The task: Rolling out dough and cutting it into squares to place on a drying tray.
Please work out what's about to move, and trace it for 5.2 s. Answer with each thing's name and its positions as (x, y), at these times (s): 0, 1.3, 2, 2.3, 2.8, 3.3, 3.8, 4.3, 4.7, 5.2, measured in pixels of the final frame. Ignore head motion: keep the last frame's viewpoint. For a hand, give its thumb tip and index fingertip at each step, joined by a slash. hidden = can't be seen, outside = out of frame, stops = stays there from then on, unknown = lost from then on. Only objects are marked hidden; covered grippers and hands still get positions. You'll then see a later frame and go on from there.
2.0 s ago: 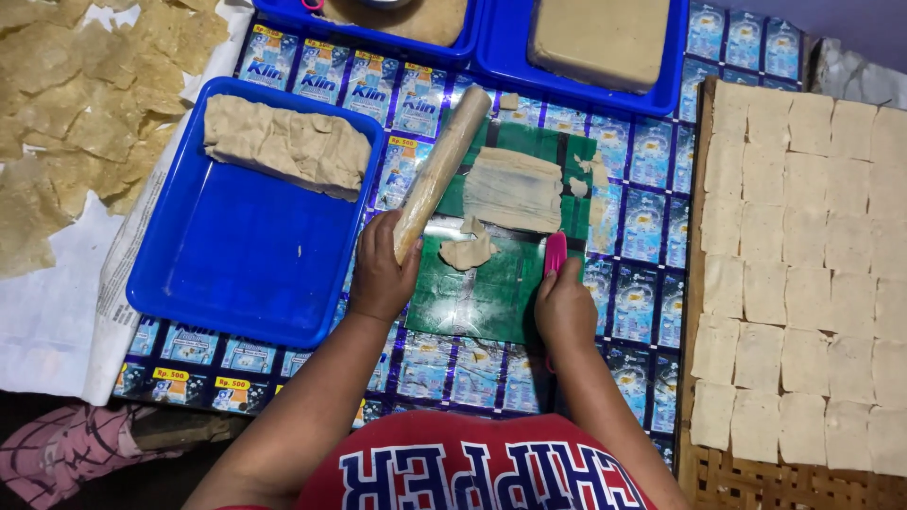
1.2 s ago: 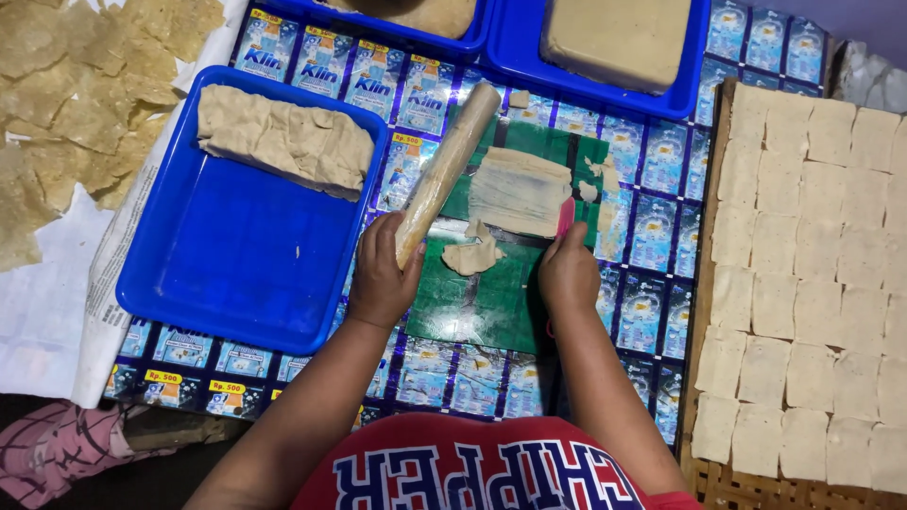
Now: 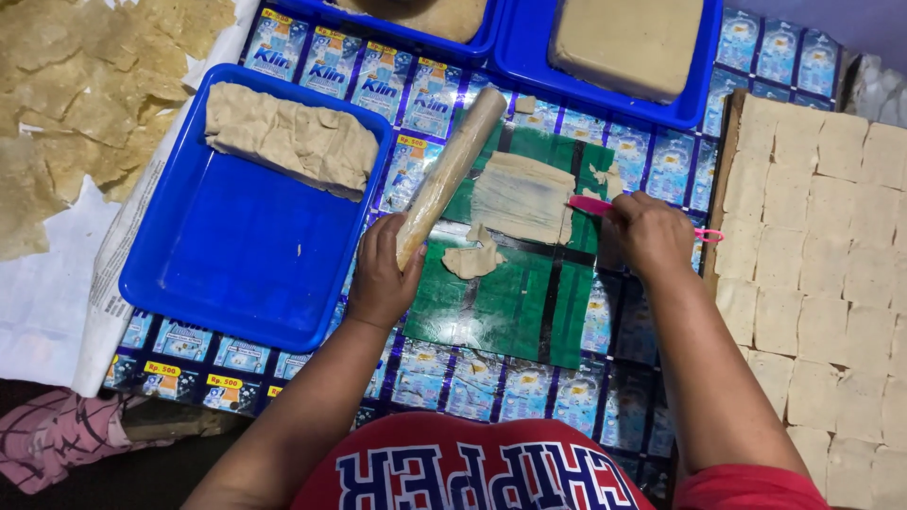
pink spatula: (635, 220) (490, 288) (493, 281) (490, 268) (506, 231) (598, 297) (594, 200) (525, 298) (490, 298) (592, 188)
leftover dough piece: (472, 259) (461, 263) (445, 263) (445, 263) (445, 263) (445, 263) (445, 263) (445, 263) (431, 260) (534, 148)
right hand: (615, 216)/(621, 216) (486, 298)/(489, 294) (493, 267)/(508, 257) (492, 248)/(507, 239) (501, 207)/(518, 199) (593, 310)/(576, 276) (595, 210)/(589, 193) (515, 296)/(510, 301) (473, 288)/(477, 308) (587, 199)/(592, 195)

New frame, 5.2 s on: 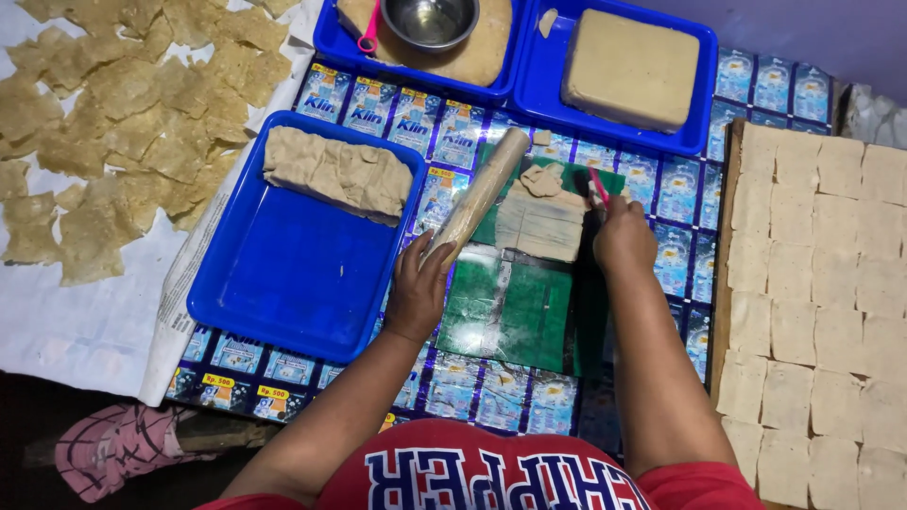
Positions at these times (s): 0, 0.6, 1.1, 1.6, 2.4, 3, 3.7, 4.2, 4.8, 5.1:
pink spatula: (608, 208) (601, 283) (560, 275) (594, 296) (599, 279) stops
thin rectangular dough sheet: (544, 225) (544, 225) (542, 237) (539, 232) (801, 401) outside outside outside outside outside
left hand: (447, 266)/(453, 243) (538, 258)/(549, 234) (523, 205)/(539, 228) (554, 212)/(548, 218) (797, 361)/(785, 360) outside outside outside (761, 359)/(803, 351) (551, 307)/(570, 288)
right hand: (605, 218)/(609, 214) (593, 278)/(594, 286) (561, 306)/(572, 268) (588, 315)/(604, 295) (882, 453)/(826, 408) outside outside outside outside (705, 381)/(697, 367)

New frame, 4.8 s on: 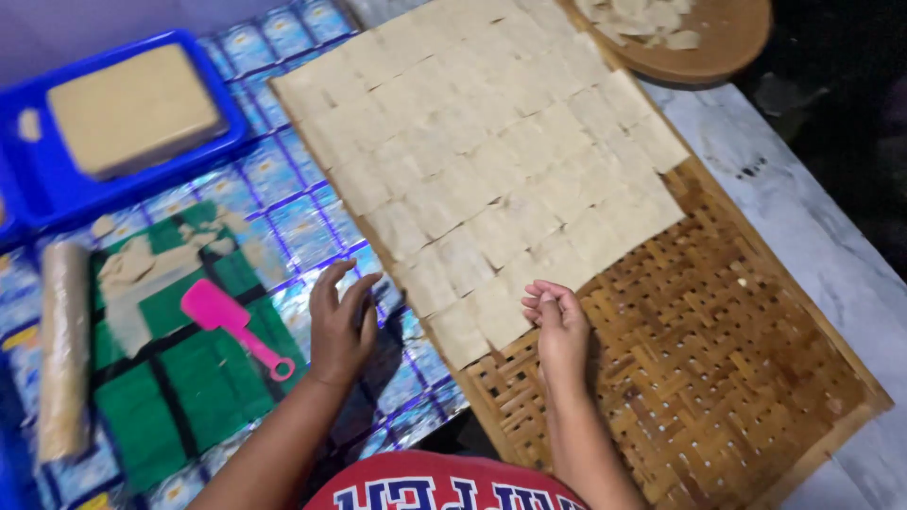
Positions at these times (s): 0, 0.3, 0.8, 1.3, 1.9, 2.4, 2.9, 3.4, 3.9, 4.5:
wooden rolling pin: (64, 350) (64, 350) (68, 370) (59, 369) (67, 364) (70, 362) (84, 358) (82, 357) (88, 327) (90, 327)
pink spatula: (237, 327) (237, 327) (251, 337) (194, 376) (216, 308) (250, 291) (173, 336) (202, 301) (257, 260) (197, 268)
leftover dough piece: (129, 262) (129, 262) (129, 262) (129, 262) (129, 262) (129, 262) (129, 262) (144, 289) (143, 282) (170, 291)
left hand: (369, 301)/(380, 275) (171, 406)/(161, 381) (124, 462)/(96, 434) (111, 464)/(85, 433) (111, 467)/(88, 434) (109, 465)/(88, 433) (114, 463)/(94, 431) (111, 465)/(93, 432) (112, 386)/(64, 356) (153, 300)/(158, 289)
right hand: (547, 296)/(537, 283) (361, 347)/(350, 339) (286, 371)/(265, 334) (229, 379)/(201, 370) (228, 312)/(224, 304) (255, 299)/(258, 282) (203, 359)/(181, 326) (215, 317)/(212, 295) (271, 270)/(264, 260) (216, 268)/(210, 267)

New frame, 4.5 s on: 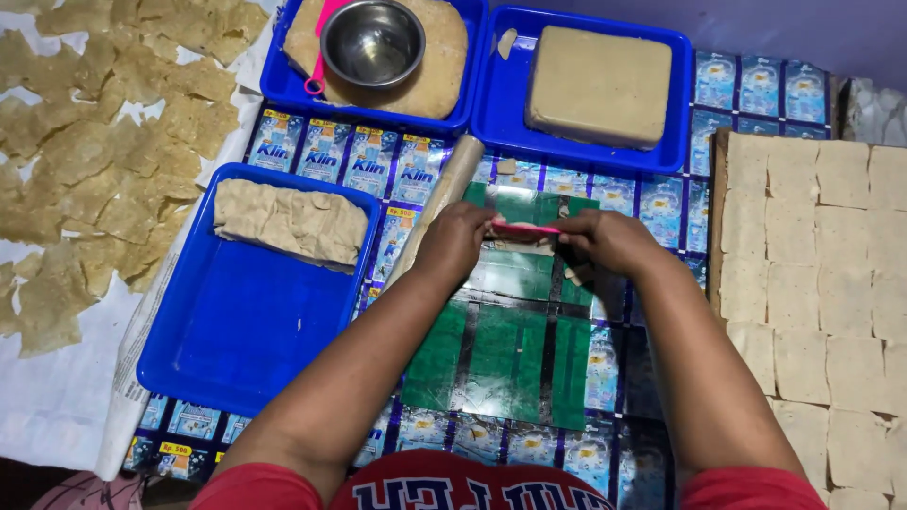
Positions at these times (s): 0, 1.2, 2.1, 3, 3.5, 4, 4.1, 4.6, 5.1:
wooden rolling pin: (432, 215) (502, 228) (511, 237) (533, 249) (517, 241) (518, 246) (516, 248) (509, 268) (509, 282)
pink spatula: (550, 231) hidden hidden hidden (640, 294) stops
leftover dough piece: (519, 237) (506, 267) stops
left hand: (488, 227)/(494, 218) (473, 249)/(487, 210) (488, 196)/(471, 200) (515, 182)/(516, 134) (480, 198)/(483, 146) (485, 182)/(472, 140) (475, 195)/(470, 152) (464, 237)/(458, 193) (463, 234)/(459, 189)
right hand: (564, 241)/(551, 232) (560, 203)/(572, 207) (551, 270)/(565, 235) (580, 292)/(588, 252) (564, 214)/(567, 180) (570, 192)/(584, 153) (563, 202)/(575, 163) (553, 250)/(559, 212) (552, 232)/(558, 197)

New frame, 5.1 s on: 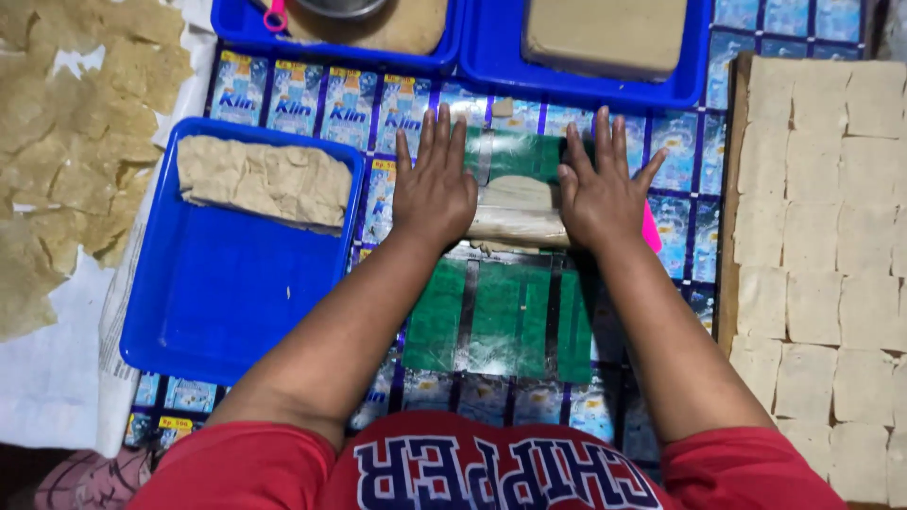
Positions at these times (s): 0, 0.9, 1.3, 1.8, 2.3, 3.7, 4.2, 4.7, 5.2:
wooden rolling pin: (516, 224) (502, 228) (509, 181) (505, 216) (508, 243) (512, 192) (503, 256) (487, 221) (422, 208)
pink spatula: (652, 234) (652, 234) (652, 234) (652, 234) (652, 234) (652, 234) (652, 234) (638, 214) (644, 204)
left hand: (466, 172)/(460, 122) (466, 221)/(457, 178) (462, 126)/(451, 73) (459, 201)/(454, 166) (463, 203)/(456, 162) (466, 132)/(447, 75) (459, 263)/(455, 223) (442, 284)/(415, 249) (408, 281)/(390, 255)
right hand: (563, 168)/(571, 127) (547, 226)/(579, 184) (556, 126)/(576, 79) (552, 207)/(578, 172) (553, 197)/(571, 157) (564, 143)/(584, 104) (543, 273)/(568, 232) (621, 251)/(646, 228) (645, 239)/(656, 217)

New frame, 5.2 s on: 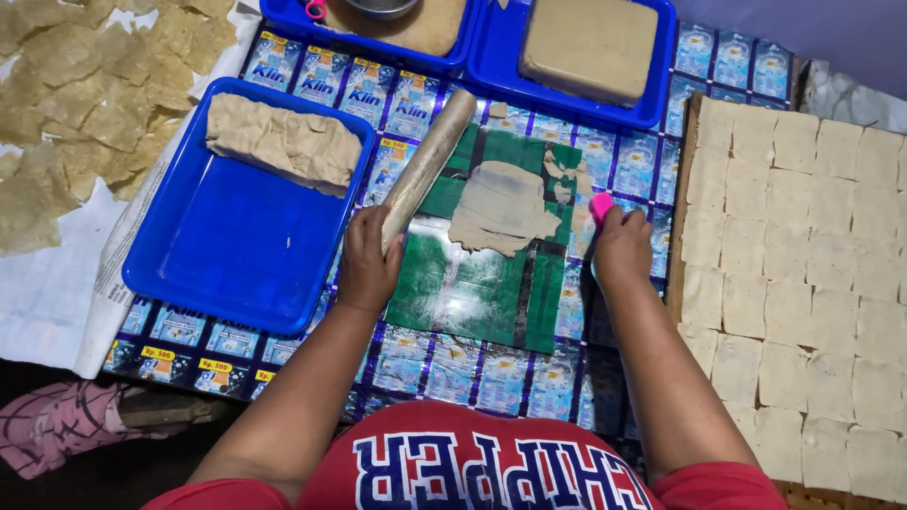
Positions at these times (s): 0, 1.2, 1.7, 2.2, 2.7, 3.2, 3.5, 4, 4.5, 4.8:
pink spatula: (607, 229) (559, 238) (518, 231) (558, 282) (509, 259) (614, 229) (564, 274) (540, 276) (542, 253) (571, 232)
ragged dough strip: hidden (463, 243) (463, 243) (463, 243) (472, 222) (601, 169) (612, 183) stops
right hand: (607, 235)/(617, 217) (521, 236)/(523, 235) (477, 232)/(481, 227) (530, 272)/(545, 269) (485, 248)/(499, 241) (607, 238)/(619, 223) (557, 268)/(571, 270) (532, 273)/(547, 268) (535, 240)/(547, 240) (557, 235)/(569, 226)

